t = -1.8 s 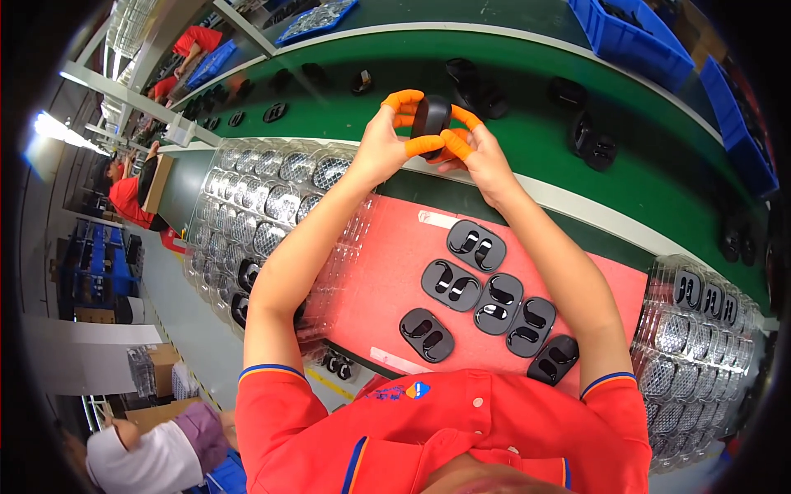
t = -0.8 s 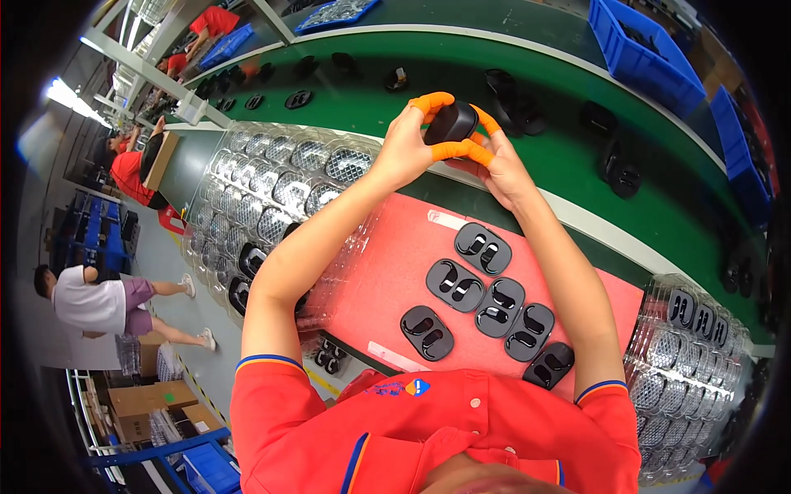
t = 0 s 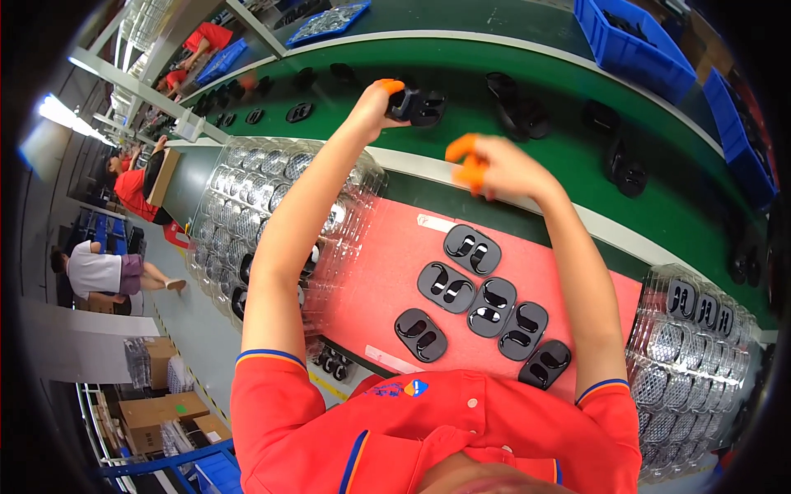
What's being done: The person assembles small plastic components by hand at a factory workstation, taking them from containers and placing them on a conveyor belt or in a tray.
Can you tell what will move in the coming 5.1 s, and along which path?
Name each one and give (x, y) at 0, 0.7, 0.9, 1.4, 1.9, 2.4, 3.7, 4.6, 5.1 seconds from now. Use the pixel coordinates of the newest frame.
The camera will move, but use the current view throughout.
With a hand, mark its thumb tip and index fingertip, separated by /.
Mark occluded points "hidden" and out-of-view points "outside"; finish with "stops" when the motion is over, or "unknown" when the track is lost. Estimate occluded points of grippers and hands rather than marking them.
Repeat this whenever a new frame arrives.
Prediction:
black earbud case assembly: (417, 107) (508, 141) stops
gray earbud case insert: (472, 249) (457, 194) (464, 151) (484, 135) (466, 131) (457, 123) (436, 137) (394, 108) (394, 108)
black earbud case lid: hidden hidden (257, 269) (257, 269) (216, 236) (432, 113) (444, 120) (412, 75) (412, 75)
gray earbud case insert: (299, 111) (299, 111) (299, 111) (299, 111) (299, 111) (299, 111) (299, 111) (299, 111) (343, 102)
left hand: (400, 86)/(407, 88) (346, 132)/(338, 102) (284, 202)/(277, 173) (249, 267)/(241, 255) (206, 219)/(221, 214) (433, 99)/(429, 97) (456, 129)/(443, 102) (372, 101)/(376, 85) (362, 100)/(351, 85)
right hand: (466, 184)/(461, 163) (466, 179)/(458, 157) (477, 147)/(475, 124) (494, 134)/(497, 120) (471, 129)/(473, 116) (490, 122)/(478, 105) (474, 135)/(471, 115) (451, 159)/(439, 154) (445, 161)/(434, 155)

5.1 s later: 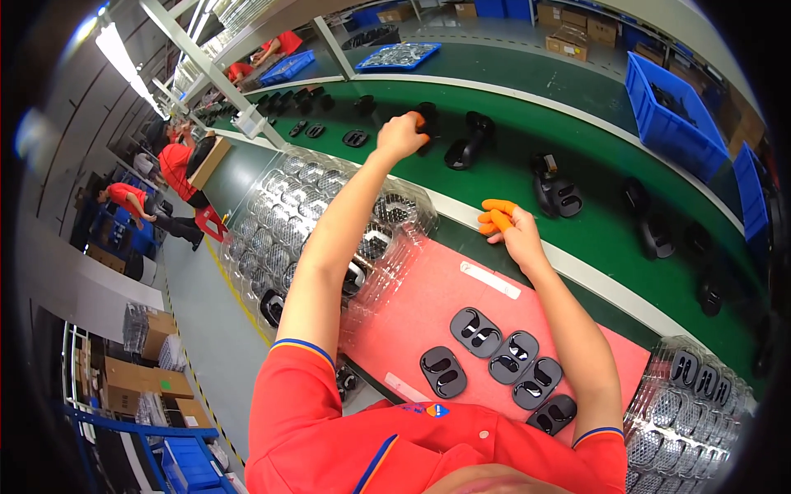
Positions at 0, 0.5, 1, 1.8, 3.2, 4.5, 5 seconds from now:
gray earbud case insert: (421, 142) (488, 213) (494, 225) (460, 195) (509, 170) (550, 183) (550, 183)
black earbud case lid: (273, 308) (273, 308) (266, 294) (253, 269) (476, 160) (536, 174) (536, 174)
gray earbud case insert: (356, 138) (356, 138) (356, 138) (356, 138) (356, 138) hidden (500, 189)
left hand: (426, 141)/(418, 125) (501, 151)/(483, 132) (427, 204)/(429, 164) (244, 245)/(248, 247) (466, 135)/(476, 138) (439, 148)/(443, 127) (409, 230)/(422, 181)
right hand: (494, 214)/(484, 207) (532, 193)/(520, 185) (538, 189)/(522, 188) (525, 166)/(492, 167) (528, 186)/(523, 174) (482, 212)/(484, 191) (518, 189)/(497, 185)

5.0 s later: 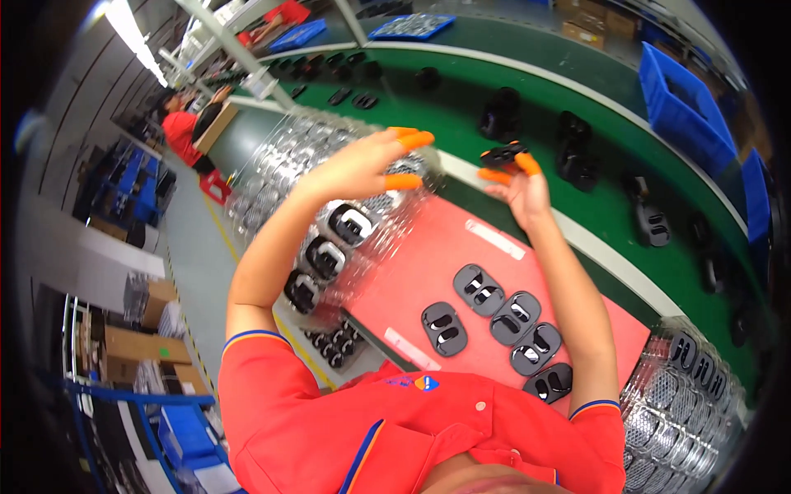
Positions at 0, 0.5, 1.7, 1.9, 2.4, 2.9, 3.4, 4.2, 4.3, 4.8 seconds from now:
gray earbud case insert: (503, 154) (501, 155) (489, 153) (493, 155) (501, 156) (503, 152) (498, 152) (468, 114) stops
black earbud case lid: (302, 291) (302, 291) (507, 135) (491, 131) (498, 141) (500, 140) (500, 138) (463, 108) stops
gray earbud case insert: (365, 101) (365, 101) (365, 101) (365, 101) (365, 101) (365, 101) (365, 101) (365, 101) (365, 101) (439, 122)
left hand: (411, 183)/(426, 137) (289, 291)/(279, 258) (501, 144)/(491, 117) (491, 137)/(480, 114) (502, 160)/(499, 123) (510, 166)/(501, 125) (497, 149)/(498, 118) (440, 95)/(444, 84) (416, 105)/(425, 95) (474, 112)/(450, 97)
right hand: (521, 152)/(500, 148) (513, 152)/(493, 149) (513, 156)/(517, 137) (512, 152)/(514, 137) (517, 154)/(511, 134) (517, 153)/(517, 137) (516, 152)/(511, 139) (493, 171)/(486, 165) (491, 172)/(483, 166) (497, 169)/(502, 150)

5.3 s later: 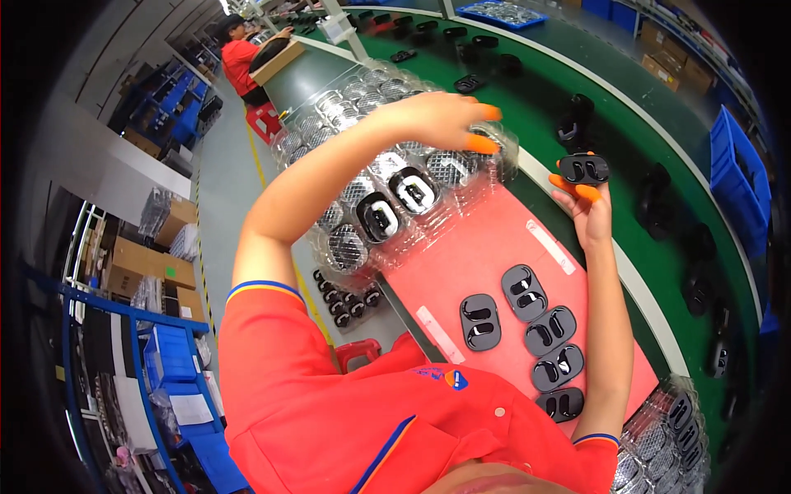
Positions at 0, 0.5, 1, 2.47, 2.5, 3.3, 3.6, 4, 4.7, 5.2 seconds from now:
gray earbud case insert: (583, 169) (564, 155) (567, 144) (566, 158) (565, 158) (597, 143) (571, 108) (586, 124) stops
black earbud case lid: (378, 217) (378, 217) (378, 217) (569, 141) (568, 142) (594, 122) (576, 99) (649, 173) stops
gray earbud case insert: (468, 84) (468, 84) (468, 84) (468, 84) (468, 84) (468, 84) (468, 84) (468, 84) (567, 163) (594, 161)
left hand: (493, 153)/(495, 115) (360, 211)/(355, 175) (363, 219)/(355, 193) (585, 165)/(573, 131) (585, 167)/(575, 132) (547, 105)/(555, 108) (537, 84)/(540, 89) (536, 96)/(536, 83) (543, 166)/(585, 134) (400, 171)/(405, 130)
right hand: (583, 183)/(583, 156) (571, 169)/(570, 149) (579, 157)/(574, 142) (592, 172)/(594, 156) (591, 173)/(594, 156) (584, 166)/(573, 153) (562, 169)/(553, 160) (533, 180)/(526, 171) (580, 170)/(574, 151) (588, 169)/(596, 159)

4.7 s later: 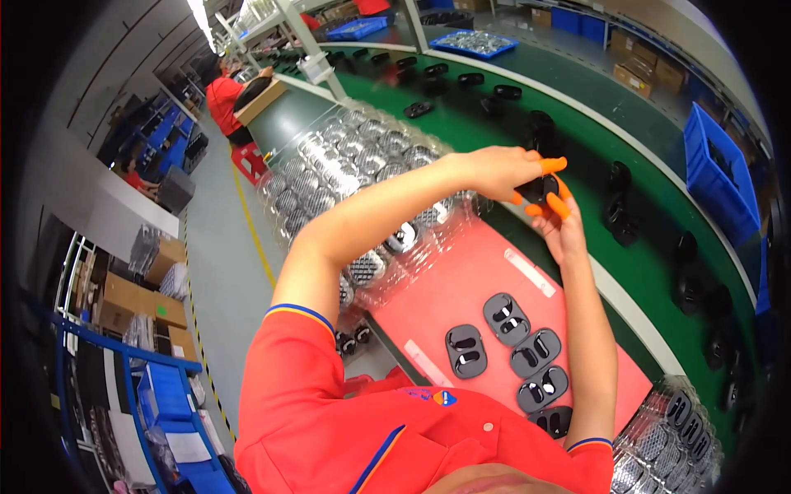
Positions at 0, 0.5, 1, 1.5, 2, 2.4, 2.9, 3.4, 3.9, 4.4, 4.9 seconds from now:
gray earbud case insert: (539, 189) (565, 182) (564, 188) (553, 187) (550, 192) (546, 187) (546, 186) (542, 150) (586, 175) stops
black earbud case lid: (400, 236) (400, 236) (387, 226) (453, 143) (552, 176) (551, 176) (549, 175) (531, 136) (571, 166) stops
left hand: (517, 194)/(555, 158) (382, 210)/(384, 169) (371, 215)/(360, 209) (439, 110)/(473, 132) (560, 192)/(546, 162) (561, 197)/(557, 161) (550, 189)/(549, 160) (513, 124)/(510, 122) (480, 127)/(475, 105) (295, 193)/(301, 182) (278, 238)/(286, 224)
right hand: (553, 194)/(547, 175) (561, 191)/(569, 180) (557, 195)/(566, 182) (572, 189)/(558, 178) (571, 195)/(569, 177) (568, 197)/(566, 180) (560, 196)/(557, 181) (552, 196)/(546, 184) (552, 200)/(543, 190) unknown

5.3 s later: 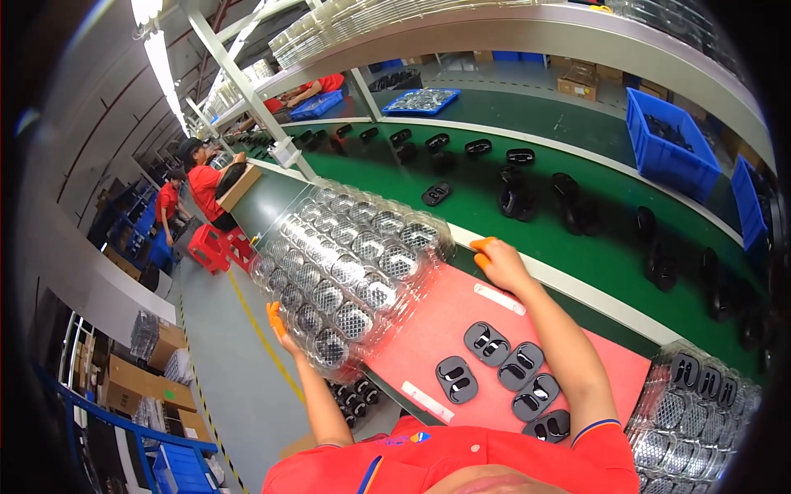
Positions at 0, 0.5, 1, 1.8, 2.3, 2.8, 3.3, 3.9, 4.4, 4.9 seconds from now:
gray earbud case insert: (436, 194) (436, 194) (436, 194) (436, 194) (436, 194) (436, 194) (436, 194) (436, 194) (436, 194) (514, 214)
right hand: (481, 257)/(476, 247) (472, 267)/(466, 256) (471, 277)/(464, 264) (470, 271)/(464, 260) (468, 268)/(464, 258) (466, 266)/(462, 257) (468, 267)/(463, 258) (468, 268)/(463, 260) (468, 267)/(462, 259) (505, 234)/(501, 212)

